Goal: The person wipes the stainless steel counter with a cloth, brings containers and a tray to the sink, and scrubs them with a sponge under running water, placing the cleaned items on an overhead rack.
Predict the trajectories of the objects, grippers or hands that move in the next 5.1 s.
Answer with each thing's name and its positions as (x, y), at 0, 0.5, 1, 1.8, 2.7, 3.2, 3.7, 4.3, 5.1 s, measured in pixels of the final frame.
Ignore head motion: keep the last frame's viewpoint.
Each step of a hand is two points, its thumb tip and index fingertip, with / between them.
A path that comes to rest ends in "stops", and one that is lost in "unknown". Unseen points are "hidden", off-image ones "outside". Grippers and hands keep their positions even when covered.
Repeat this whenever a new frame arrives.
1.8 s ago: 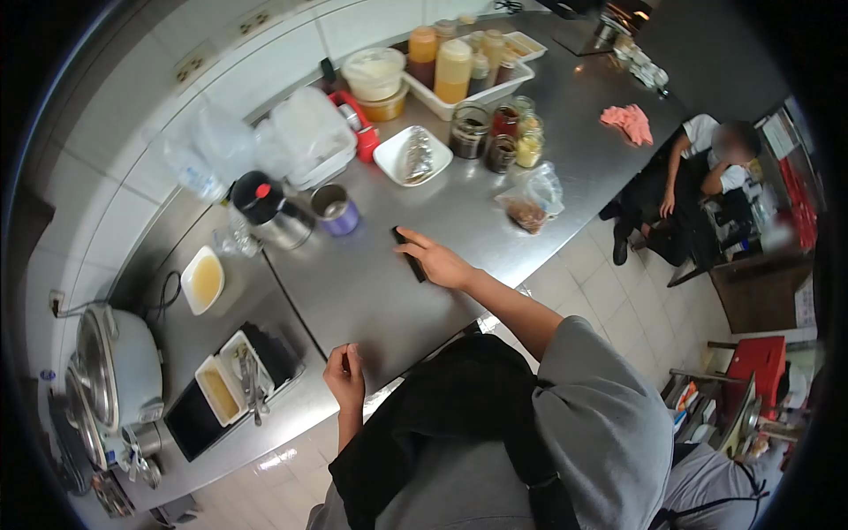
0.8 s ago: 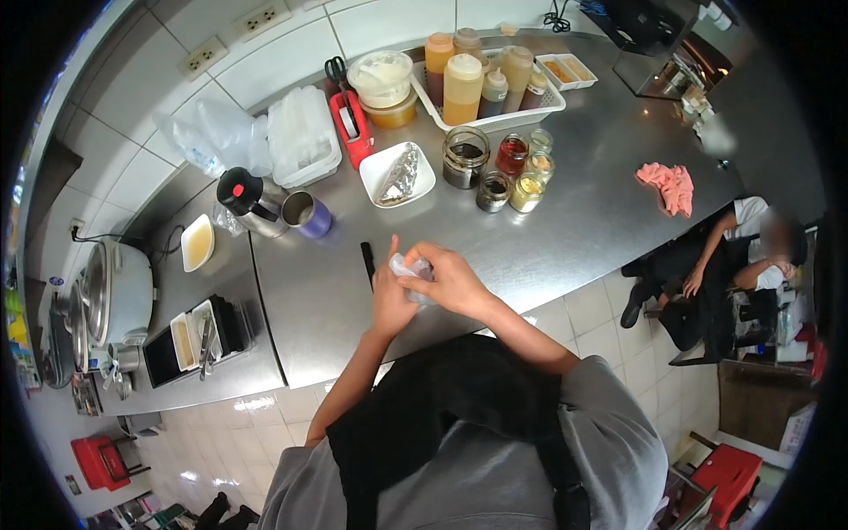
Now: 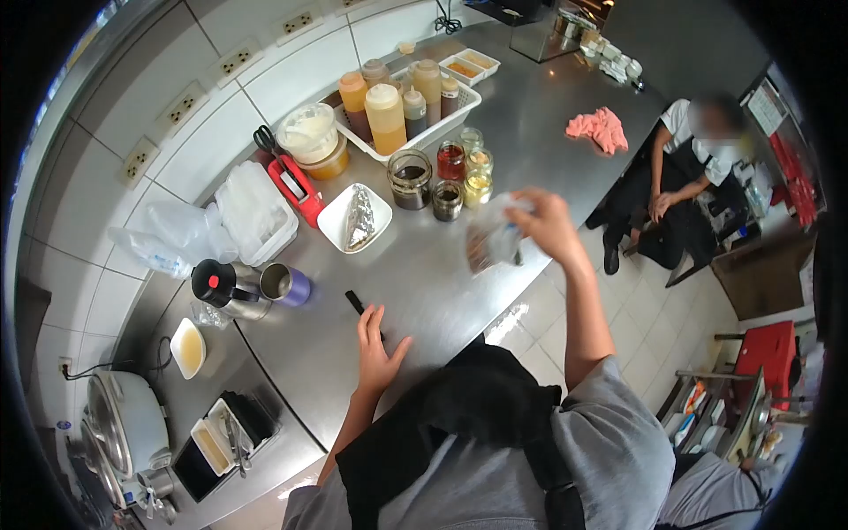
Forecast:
small clear bags of ingredients: (494, 236) (520, 86) (520, 76) stops
large jar of dark sauce: (409, 180) (409, 180) (409, 180) (426, 167) (457, 142) (472, 132) (486, 122) (502, 100) (507, 91)
small jar of dark condiment: (447, 201) (447, 201) (447, 201) (453, 193) (478, 170) (493, 160) (504, 149) (512, 125) (517, 118)
jar of red condiment: (450, 163) (450, 163) (450, 163) (451, 156) (469, 131) (479, 120) (482, 106) (478, 93) (480, 97)
jar of yellow pieces: (477, 191) (477, 191) (477, 191) (477, 191) (506, 180) (521, 174) (531, 167) (536, 129) (539, 120)
jar of beige pieces: (480, 164) (480, 164) (480, 164) hidden (494, 144) (507, 135) (520, 129) (530, 108) (533, 100)
jar with pale green contents: (470, 142) (470, 142) (473, 138) (476, 131) (495, 117) (521, 95) (517, 101) (528, 81) (534, 76)
small pink cloth: (580, 127) (580, 127) (580, 127) (580, 127) (580, 127) (580, 127) (580, 127) (580, 127) (577, 151)
left hand: (408, 340)/(380, 308) (448, 255)/(425, 232) (457, 214)/(391, 182) (475, 196)/(409, 166) (505, 169)/(445, 141) (516, 159)/(460, 132) (527, 150)/(475, 122) (535, 130)/(489, 101) (483, 182)/(457, 173)
right hand: (513, 213)/(512, 201) (530, 70)/(533, 68) (473, 159)/(461, 128) (462, 166)/(453, 137) (501, 105)/(492, 100) (532, 121)/(525, 92) (535, 169)/(544, 135) (535, 131)/(550, 105) (576, 149)/(569, 140)

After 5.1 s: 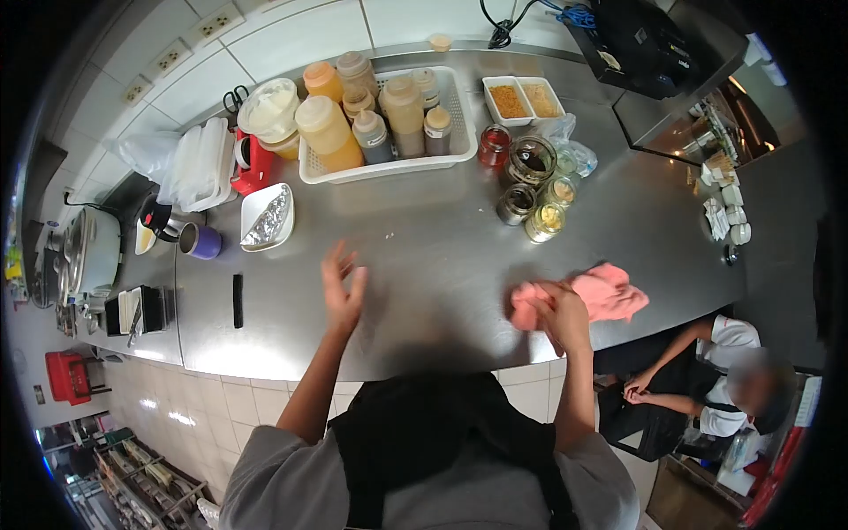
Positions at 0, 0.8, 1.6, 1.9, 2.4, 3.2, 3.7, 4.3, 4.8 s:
small pink cloth: (533, 303) (475, 372) (453, 232) (485, 224) (471, 324) (501, 388) (538, 300) (655, 329) (634, 256)
large pink cloth: (608, 293) (507, 418) (285, 352) (279, 321) (297, 314) (282, 315) (417, 287) (534, 296) (552, 291)
white basket of squeeze bottles: (384, 123) (384, 123) (384, 123) (384, 123) (384, 123) (384, 123) (384, 123) (384, 123) (381, 146)
left hand: (363, 270)/(342, 243) (396, 366)/(399, 339) (228, 317)/(232, 291) (245, 307)/(236, 287) (291, 342)/(287, 326) (270, 337)/(250, 310) (426, 318)/(417, 275) (369, 164)/(372, 171) (365, 183)/(361, 184)
right hand: (534, 300)/(540, 281) (475, 386)/(469, 368) (444, 223)/(446, 219) (457, 210)/(464, 207) (475, 338)/(466, 319) (503, 391)/(491, 382) (546, 305)/(555, 282) (657, 307)/(668, 296) (541, 293)/(544, 269)

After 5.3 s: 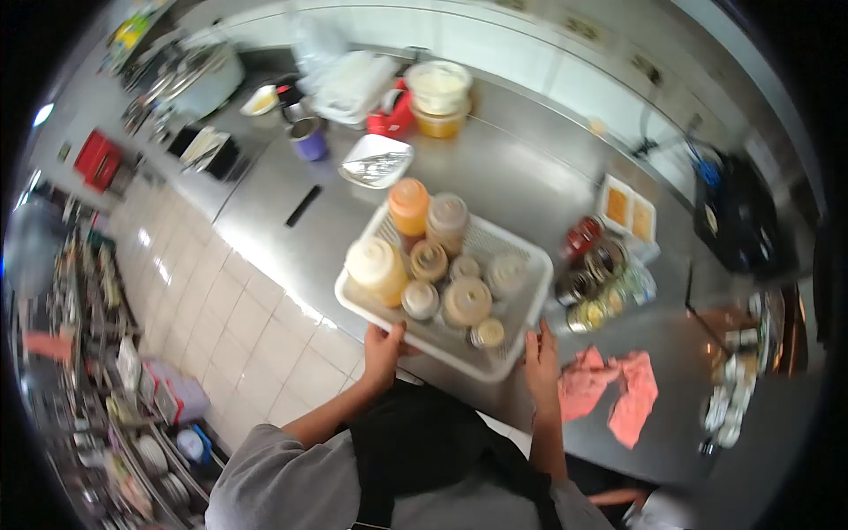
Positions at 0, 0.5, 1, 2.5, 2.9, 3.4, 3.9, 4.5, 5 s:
white basket of squeeze bottles: (444, 285) (400, 315) (308, 296) (285, 175) (285, 175) (285, 175) hidden hidden hidden
long black condiment tray: (205, 151) (205, 151) (205, 151) (189, 177) (170, 194) (130, 201) (112, 206) (97, 209) (97, 193)
white plastic insert container: (200, 146) (200, 146) (200, 146) (188, 174) (165, 194) (126, 194) (109, 196) (94, 199) (95, 185)
left hand: (402, 322)/(400, 318) (302, 315)/(313, 322) (238, 301)/(243, 301) (171, 184)/(175, 190) (157, 203)/(157, 207) (120, 210)/(122, 211) (105, 212)/(106, 213) (93, 213)/(94, 214) (93, 197)/(94, 198)
right hand: (530, 335)/(538, 327) (486, 323)/(493, 315) (356, 291)/(366, 284) (141, 172)/(143, 163) (167, 190)/(181, 180) (140, 177)/(149, 170) (119, 180)/(125, 181) (103, 184)/(107, 187) (102, 174)/(106, 175)

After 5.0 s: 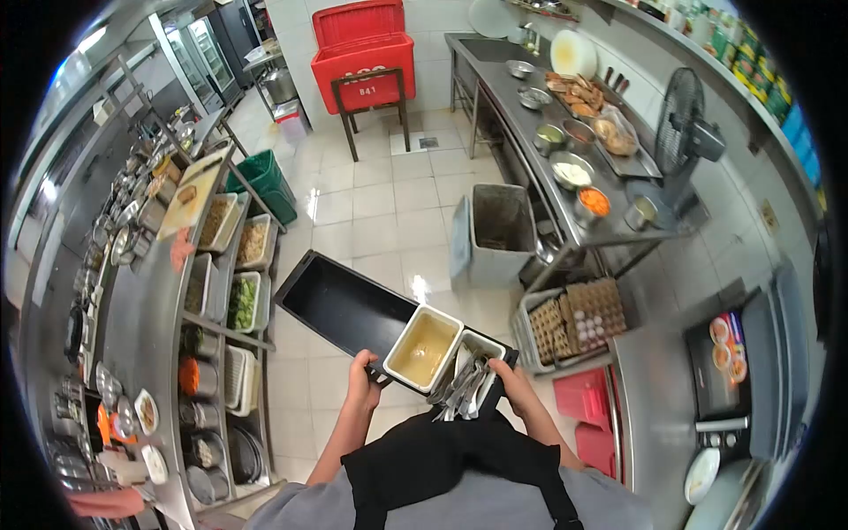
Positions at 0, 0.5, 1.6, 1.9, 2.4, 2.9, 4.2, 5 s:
long black condiment tray: (392, 334) (362, 151) (444, 41) (464, 36) (495, 42) (523, 60) stops
white plastic insert container: (423, 348) (376, 130) (448, 23) (466, 18) (491, 25) (511, 36) stops
left hand: (374, 357)/(376, 356) (349, 183)/(351, 188) (434, 50)/(435, 54) (454, 44)/(455, 46) (490, 46)/(489, 49) (515, 57)/(513, 66) (535, 50)/(535, 55) (518, 47)/(524, 48)
right hand: (494, 361)/(490, 359) (436, 183)/(437, 194) (499, 64)/(503, 71) (523, 72)/(528, 80) (519, 82)/(524, 83) (507, 52)/(509, 53) (510, 39)/(512, 38) (518, 43)/(522, 47)

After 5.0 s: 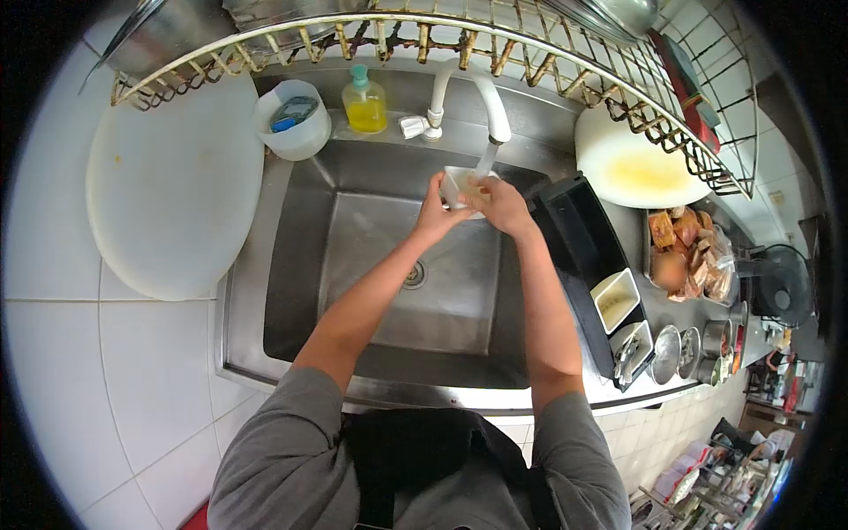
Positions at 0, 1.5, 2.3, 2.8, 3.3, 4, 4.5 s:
white plastic insert container: (466, 191) (311, 281) (334, 318) (353, 324) (363, 326) (407, 289) (406, 271)
round translucent plastic tub: (292, 119) (287, 121) (442, 290) (460, 320) stops
blue sponge: (292, 114) (284, 116) (438, 287) (459, 305) (448, 295) (418, 266) (409, 309)
left hand: (475, 208)/(447, 170) (313, 285)/(287, 276) (325, 319)/(315, 303) (341, 323)/(339, 316) (349, 322)/(351, 318) (377, 281)/(406, 274) (380, 250)/(399, 248)
right hand: (464, 196)/(470, 187) (301, 109)/(301, 129) (460, 307)/(459, 314) (451, 319)/(454, 300) (453, 315)/(460, 304) (419, 267)/(433, 254) (406, 300)/(400, 281)

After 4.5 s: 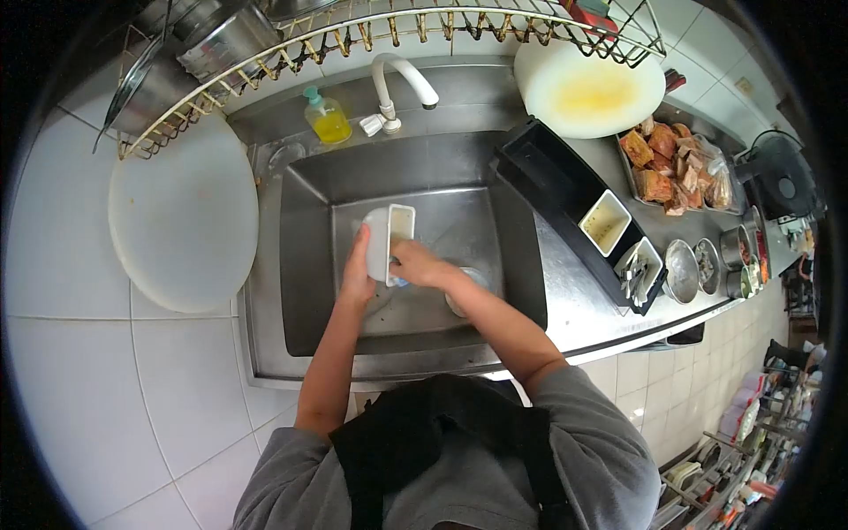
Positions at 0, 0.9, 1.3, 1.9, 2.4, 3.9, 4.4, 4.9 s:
blue sponge: (400, 274) (399, 252) (380, 207) (378, 249) (378, 281) hidden (421, 228) (391, 254)
left hand: (361, 227)/(380, 225) (350, 220)/(371, 211) (362, 230)/(391, 220) (372, 240)/(393, 226) (345, 219)/(381, 210) (368, 223)/(393, 212) (341, 226)/(368, 215) (357, 230)/(382, 220)
right hand: (396, 267)/(388, 254) (419, 257)/(398, 241) (399, 222)/(381, 202) (389, 238)/(391, 226) (396, 275)/(383, 270) (400, 243)/(402, 230) (432, 236)/(416, 217) (392, 267)/(389, 242)

